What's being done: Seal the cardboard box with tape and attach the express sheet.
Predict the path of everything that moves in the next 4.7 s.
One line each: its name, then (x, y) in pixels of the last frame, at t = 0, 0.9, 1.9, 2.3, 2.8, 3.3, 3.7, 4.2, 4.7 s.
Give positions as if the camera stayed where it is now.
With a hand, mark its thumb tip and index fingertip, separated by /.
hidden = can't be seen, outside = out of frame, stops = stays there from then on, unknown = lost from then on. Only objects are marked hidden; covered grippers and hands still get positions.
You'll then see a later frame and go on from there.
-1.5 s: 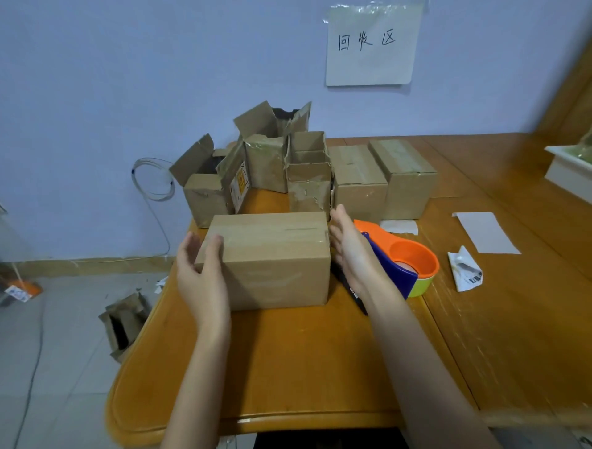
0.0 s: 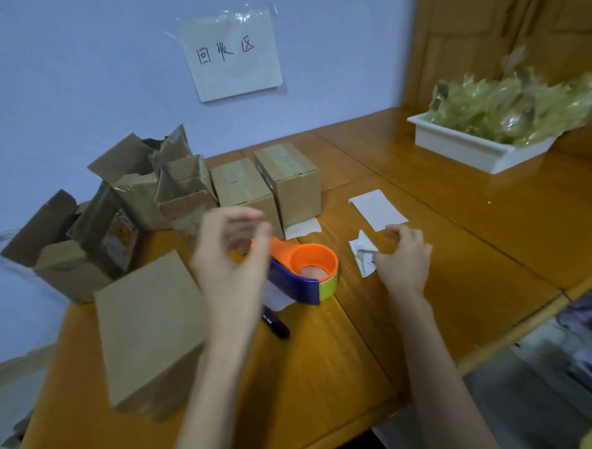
taped brown cardboard box: (153, 333) (153, 333) (153, 333) (153, 333) (153, 333) (153, 333) (157, 340) (152, 346) (131, 359)
white printed shipping label: (364, 253) (219, 251) (152, 275) (140, 288) (141, 306) (144, 314) (150, 315) (154, 313) (147, 321)
left hand: (308, 231)/(307, 223) (215, 251)/(195, 242) (116, 287)/(131, 264) (134, 308)/(102, 288) (153, 327)/(130, 313) (153, 331)/(144, 311) (156, 344)/(144, 327) (145, 311)/(142, 291) (138, 329)/(132, 280)
right hand: (385, 254)/(392, 228) (229, 234)/(235, 243) (193, 238)/(193, 263) (161, 228)/(176, 254) (116, 268)/(134, 279) (115, 288)/(139, 275) (137, 278)/(158, 262) (157, 263)/(162, 248) (142, 301)/(136, 293)

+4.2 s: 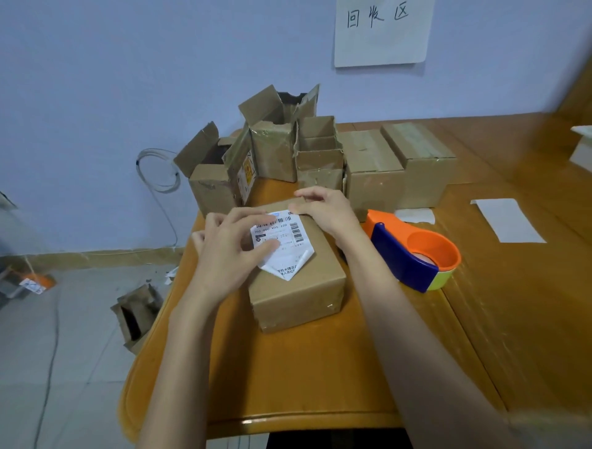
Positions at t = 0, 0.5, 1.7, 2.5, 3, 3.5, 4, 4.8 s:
white printed shipping label: (282, 244) (280, 248) (284, 244) (288, 252) (290, 253) (286, 246) (272, 249) (283, 251)
left hand: (282, 239)/(277, 222) (281, 251)/(272, 210) (296, 253)/(286, 204) (301, 261)/(283, 216) (285, 227)/(268, 196) (287, 238)/(266, 204) (278, 243)/(255, 210) (296, 290)/(268, 216)
right hand: (289, 204)/(292, 192) (277, 231)/(271, 223) (281, 243)/(274, 214) (307, 273)/(282, 236) (289, 218)/(268, 200) (279, 217)/(289, 191) (263, 225)/(268, 201) (300, 281)/(277, 228)

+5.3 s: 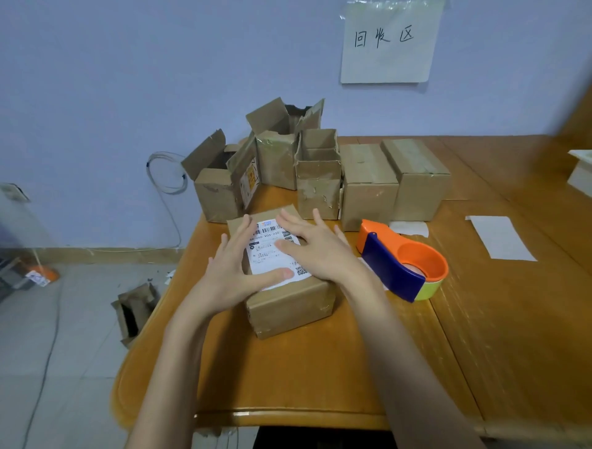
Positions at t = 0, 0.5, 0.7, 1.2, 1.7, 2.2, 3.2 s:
taped brown cardboard box: (283, 274) (281, 271) (284, 270) (276, 258) (389, 149) (554, 102) (481, 160)
white printed shipping label: (275, 253) (276, 251) (279, 251) (262, 246) (319, 174) (502, 96) hidden
left hand: (294, 271)/(260, 215) (293, 278)/(244, 232) (276, 293)/(240, 236) (244, 264)/(223, 254) (325, 191)/(318, 159) (523, 85)/(510, 114) (467, 151)/(453, 162)
right hand: (275, 236)/(273, 211) (291, 279)/(300, 233) (297, 266)/(311, 232) (279, 258)/(303, 244) (340, 197)/(381, 135) (511, 116)/(541, 91) (450, 177)/(468, 154)

